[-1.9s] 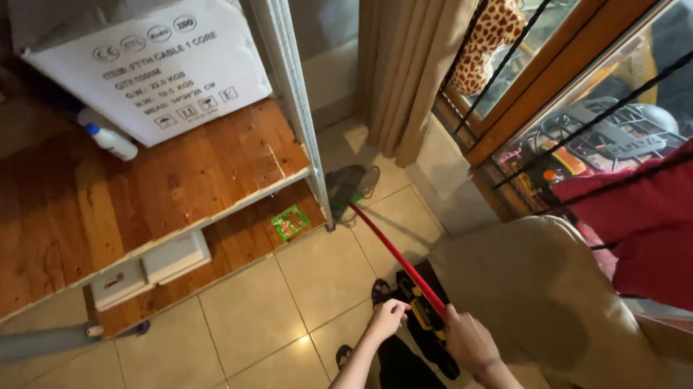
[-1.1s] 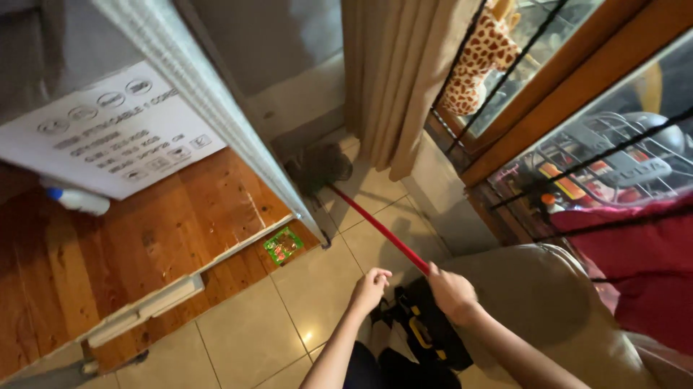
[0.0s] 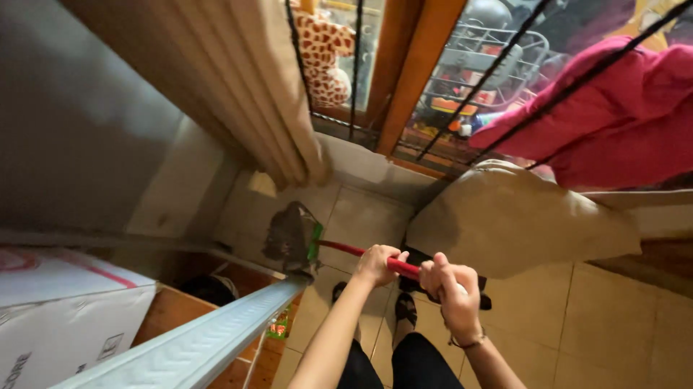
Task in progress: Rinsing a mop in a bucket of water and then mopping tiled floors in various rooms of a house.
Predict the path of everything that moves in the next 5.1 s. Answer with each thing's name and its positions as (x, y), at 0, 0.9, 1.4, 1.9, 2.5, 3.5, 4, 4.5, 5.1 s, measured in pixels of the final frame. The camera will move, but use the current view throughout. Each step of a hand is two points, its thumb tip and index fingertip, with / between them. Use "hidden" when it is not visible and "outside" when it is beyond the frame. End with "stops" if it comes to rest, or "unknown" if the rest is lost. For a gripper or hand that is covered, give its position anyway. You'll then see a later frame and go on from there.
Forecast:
string mop with red handle: (352, 251) (435, 232) (338, 194) (445, 243) (447, 278) outside outside outside outside
left hand: (407, 254)/(397, 265) (490, 278)/(480, 281) (372, 224)/(372, 223) (495, 285)/(491, 283) (501, 271)/(496, 262) outside outside (445, 359)/(444, 358) outside
right hand: (443, 256)/(443, 293) (577, 293)/(562, 324) (416, 212)/(415, 238) (601, 293)/(593, 328) (603, 264)/(602, 300) outside outside outside outside

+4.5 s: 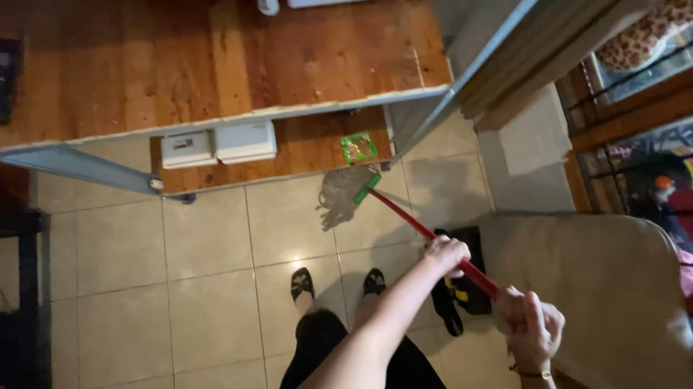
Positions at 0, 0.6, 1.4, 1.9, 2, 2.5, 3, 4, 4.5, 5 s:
string mop with red handle: (417, 226) (281, 217) (406, 249) (437, 270) (405, 268) (249, 279) (381, 263) (342, 314) (365, 306) (481, 276)
left hand: (457, 271)/(459, 269) (338, 238)/(336, 240) (464, 284)/(461, 286) (509, 302)/(510, 300) (475, 290)/(475, 287) (304, 284)/(303, 287) (440, 287)/(435, 288) (403, 308)/(399, 311) (427, 307)/(421, 307) (542, 274)/(538, 276)
right hand: (535, 297)/(525, 327) (359, 231)/(364, 255) (582, 293)/(559, 315) (640, 318)/(627, 351) (594, 303)/(583, 335) (347, 278)/(345, 306) (546, 303)/(528, 325) (465, 317)/(458, 334) (510, 316)/(499, 332) (666, 307)/(662, 341)

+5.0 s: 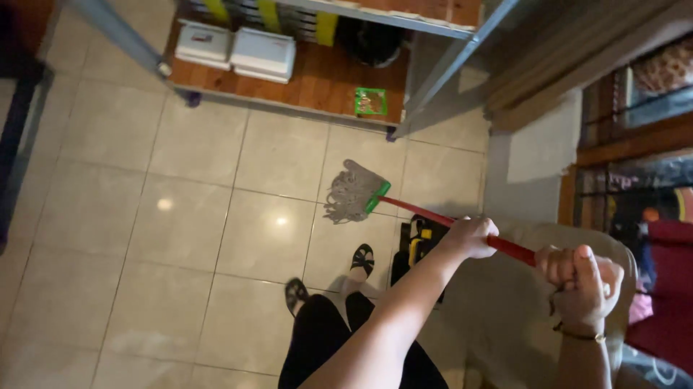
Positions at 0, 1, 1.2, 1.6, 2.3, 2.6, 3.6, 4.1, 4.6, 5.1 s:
string mop with red handle: (435, 217) (274, 356) (326, 324) (454, 289) outside outside (349, 329) outside outside outside
left hand: (495, 244)/(491, 246) (340, 316)/(339, 313) (391, 295)/(382, 297) (517, 279)/(515, 279) (407, 353)/(398, 354) outside (420, 293)/(418, 283) (320, 343)/(314, 338) outside outside
right hand: (591, 252)/(576, 288) (376, 312)/(390, 340) (472, 299)/(467, 321) (630, 340)/(634, 377) outside outside (482, 366)/(503, 384) outside outside outside

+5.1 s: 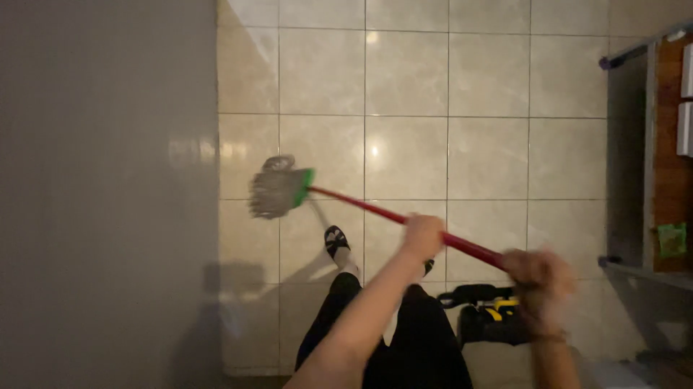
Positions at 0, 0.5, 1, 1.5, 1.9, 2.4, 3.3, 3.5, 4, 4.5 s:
string mop with red handle: (377, 211) (442, 215) (308, 201) (371, 200) (518, 196) (453, 200) (371, 181) (426, 188) (424, 194) (442, 186)
left hand: (441, 241)/(440, 238) (514, 253)/(510, 244) (359, 190)/(357, 190) (411, 196)/(408, 197) (531, 219)/(531, 216) (499, 216)/(495, 209) (426, 206)/(423, 206) (469, 223)/(470, 224) (463, 242)/(458, 230) (491, 236)/(490, 227)
right hand: (550, 253)/(541, 279) (630, 272)/(622, 314) (407, 162)/(411, 186) (504, 177)/(504, 208) (691, 244)/(665, 277) (641, 231)/(622, 263) (524, 215)/(512, 251) (577, 252)/(554, 287) (503, 300)/(500, 278) (533, 281)/(537, 262)

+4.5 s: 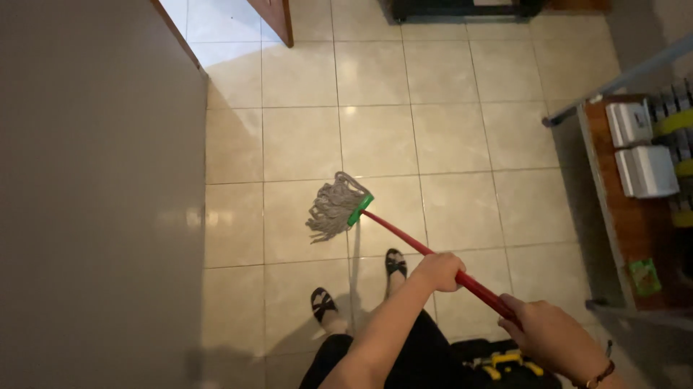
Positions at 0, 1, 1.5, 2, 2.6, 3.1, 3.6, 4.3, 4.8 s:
string mop with red handle: (412, 241) (353, 180) (415, 181) (530, 182) (423, 166) (279, 169) (385, 174) (431, 169) (372, 155)
left hand: (463, 285)/(461, 276) (347, 189)/(357, 193) (427, 194)/(434, 207) (535, 199)/(542, 208) (454, 183)/(454, 182) (302, 182)/(303, 186) (418, 204)/(420, 205) (456, 204)/(454, 204) (393, 186)/(396, 180)
right hand: (499, 324)/(501, 305) (440, 179)/(430, 174) (542, 170)/(531, 193) outside (572, 140)/(568, 169) (359, 139)/(363, 166) (517, 170)/(504, 195) (562, 179)/(554, 207) (493, 141)/(483, 164)

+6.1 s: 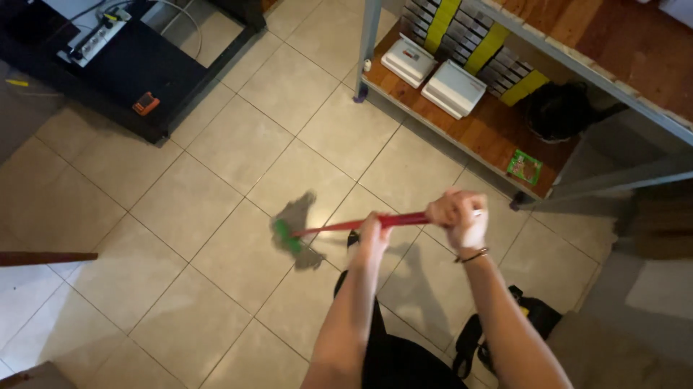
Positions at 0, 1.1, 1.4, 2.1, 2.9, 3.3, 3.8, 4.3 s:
string mop with red handle: (349, 226) (496, 173) (518, 174) (385, 104) (502, 180) (483, 167) (316, 158) (290, 137)
left hand: (380, 211)/(380, 212) (528, 218)/(530, 222) (553, 215)/(548, 218) (405, 135)/(403, 144) (525, 202)/(521, 210) (516, 180)/(517, 181) (343, 160)/(350, 161) (323, 150)/(326, 152)
right hand: (462, 191)/(463, 219) (660, 203)/(634, 231) (692, 218)/(671, 245) (499, 105)/(488, 126) outside/(685, 241) outside/(679, 178) (421, 118)/(415, 131) (361, 65)/(376, 86)

